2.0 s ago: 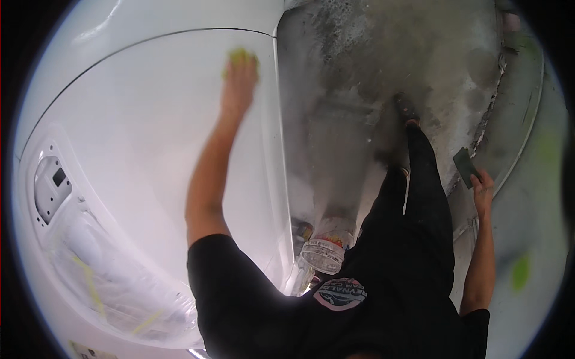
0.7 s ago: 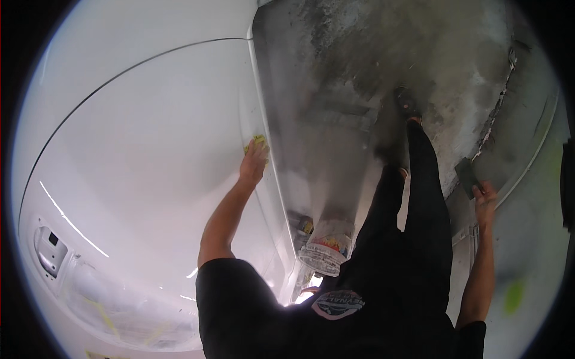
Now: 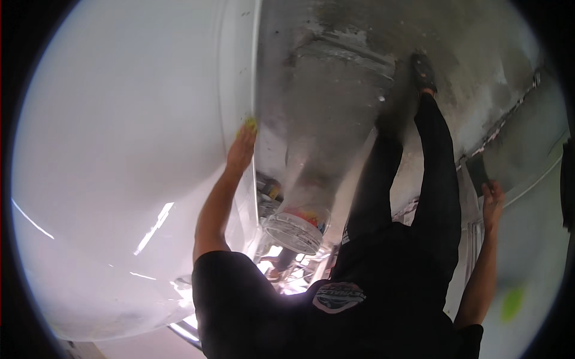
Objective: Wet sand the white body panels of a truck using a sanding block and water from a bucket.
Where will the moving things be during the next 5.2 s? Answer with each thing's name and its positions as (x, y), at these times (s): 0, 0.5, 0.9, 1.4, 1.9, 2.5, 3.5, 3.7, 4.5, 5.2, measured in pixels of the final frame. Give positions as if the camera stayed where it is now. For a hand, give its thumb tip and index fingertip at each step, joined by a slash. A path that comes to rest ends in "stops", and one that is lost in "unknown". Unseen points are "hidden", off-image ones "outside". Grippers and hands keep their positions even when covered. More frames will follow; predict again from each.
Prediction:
yellow cloth: (250, 126) (262, 202) (279, 114) (288, 24) (268, 172) (286, 69) (314, 159) (307, 214) (309, 219) (309, 219)
sanding block wrapped in dark sandpaper: (478, 174) (464, 170) (491, 168) (539, 157) (483, 154) (500, 90) (446, 96) (370, 165) (396, 162) (418, 160)
left hand: (255, 142)/(261, 126) (253, 207)/(252, 203) (244, 152)/(242, 139) (238, 88)/(233, 76) (250, 201)/(247, 193) (253, 111)/(247, 99) (286, 222)/(278, 215) (286, 258)/(282, 253) outside outside
right hand: (491, 187)/(494, 185) (483, 180)/(488, 174) (504, 176)/(507, 171) (547, 161)/(551, 159) (499, 162)/(501, 152) (526, 93)/(525, 87) (469, 90)/(469, 79) (376, 167)/(374, 153) (362, 157)/(346, 136) (425, 158)/(411, 137)

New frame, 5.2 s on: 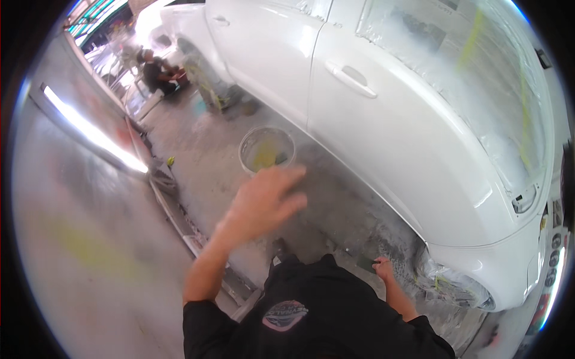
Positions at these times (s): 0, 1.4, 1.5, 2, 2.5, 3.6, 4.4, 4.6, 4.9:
sanding block wrapped in dark sandpaper: (368, 264) (349, 241) (347, 238) (349, 260) (379, 293) (319, 236) (297, 302) (306, 301) (314, 260)
left hand: (303, 216)/(310, 193) (257, 234)/(265, 236) (282, 216)/(288, 214) (341, 250)/(335, 251) (378, 286)/(385, 277) (323, 230)/(324, 225) (304, 295)/(300, 291) (308, 295)/(305, 290) (314, 260)/(311, 253)
right hand: (376, 267)/(378, 261) (351, 260)/(354, 258) (345, 244)/(350, 239) (364, 269)/(366, 264) (394, 295)/(392, 291) (405, 264)/(406, 258) (409, 286)/(410, 283) (410, 288)/(412, 286) (405, 276)/(404, 272)

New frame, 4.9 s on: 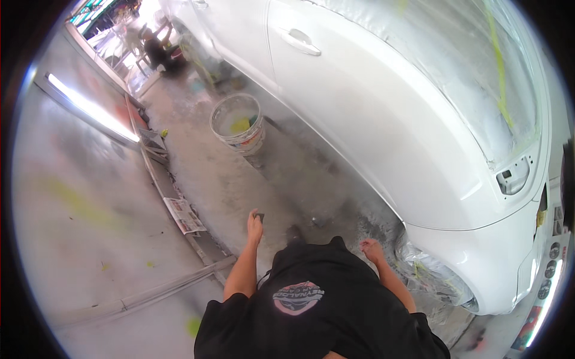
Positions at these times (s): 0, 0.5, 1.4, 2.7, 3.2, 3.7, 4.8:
sanding block wrapped in dark sandpaper: (260, 218) (255, 227) (248, 241) (230, 122) (224, 122) (216, 122) (204, 101)
left hand: (258, 217)/(258, 211) (250, 232)/(248, 225) (246, 233)/(245, 230) (244, 121)/(243, 115) (238, 127)/(239, 127) (215, 116)/(216, 115) (202, 98)/(208, 99)
right hand: (363, 248)/(363, 244) (357, 237)/(360, 235) (331, 184)/(330, 179) (285, 16)/(272, 15) (276, 16)/(267, 13) (270, 16)/(261, 12) (220, 128)/(227, 125)

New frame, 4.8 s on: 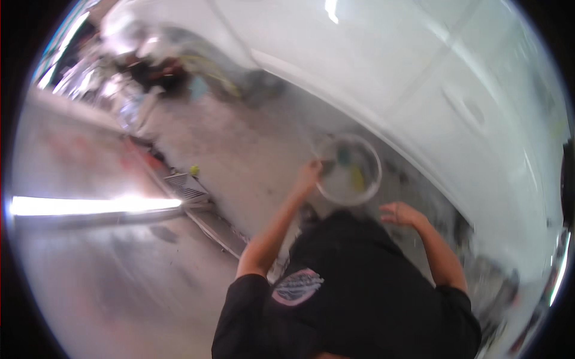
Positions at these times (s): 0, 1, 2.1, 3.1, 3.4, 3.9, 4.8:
sanding block wrapped in dark sandpaper: (326, 167) (347, 172) (335, 141) (339, 99) (341, 81) (343, 108) (349, 112)
left hand: (326, 165)/(328, 162) (350, 170)/(351, 168) (336, 144)/(336, 142) (328, 105)/(330, 106) (346, 81)/(354, 81) (358, 108)/(364, 110) (361, 108)/(367, 109)
right hand: (386, 221)/(384, 211) (422, 209)/(421, 206) (337, 303)/(319, 293) (242, 306)/(223, 296) (204, 323)/(174, 323) (259, 312)/(216, 320) (194, 326)/(157, 327)

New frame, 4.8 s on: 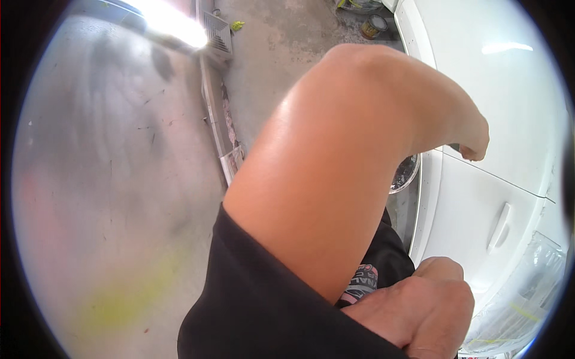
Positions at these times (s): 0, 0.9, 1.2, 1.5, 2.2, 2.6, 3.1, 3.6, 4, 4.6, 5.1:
sanding block wrapped in dark sandpaper: (456, 148) (486, 165) (467, 164) (471, 173) (479, 188) (435, 171) (383, 154) (417, 189) (404, 236) (390, 175) (361, 161)
left hand: (469, 159)/(467, 161) (481, 162)/(479, 163) (471, 156)/(467, 157) (461, 171)/(461, 170) (468, 181)/(468, 182) (460, 193)/(460, 193) (386, 155)/(392, 155) (418, 182)/(423, 178) (407, 234)/(408, 230) (391, 180)/(395, 174) (369, 162)/(368, 157)

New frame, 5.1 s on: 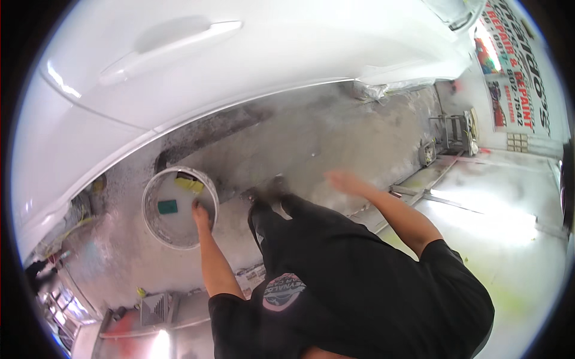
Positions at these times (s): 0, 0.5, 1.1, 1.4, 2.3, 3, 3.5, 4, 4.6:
sanding block wrapped in dark sandpaper: (199, 209) (181, 228) (185, 154) (198, 89) (194, 81) (312, 43) (258, 56) (171, 86) (227, 59)
left hand: (198, 202)/(195, 198) (177, 231)/(169, 227) (232, 146)/(223, 142) (209, 73)/(189, 87) (216, 58)/(184, 70) (326, 35)/(308, 31) (279, 40)/(255, 41) (182, 69)/(159, 64) (250, 52)/(234, 41)
right hand: (330, 185)/(327, 174) (332, 97)/(310, 85) outside outside/(321, 0) (344, 4)/(324, 1) outside outside outside/(320, 1) outside

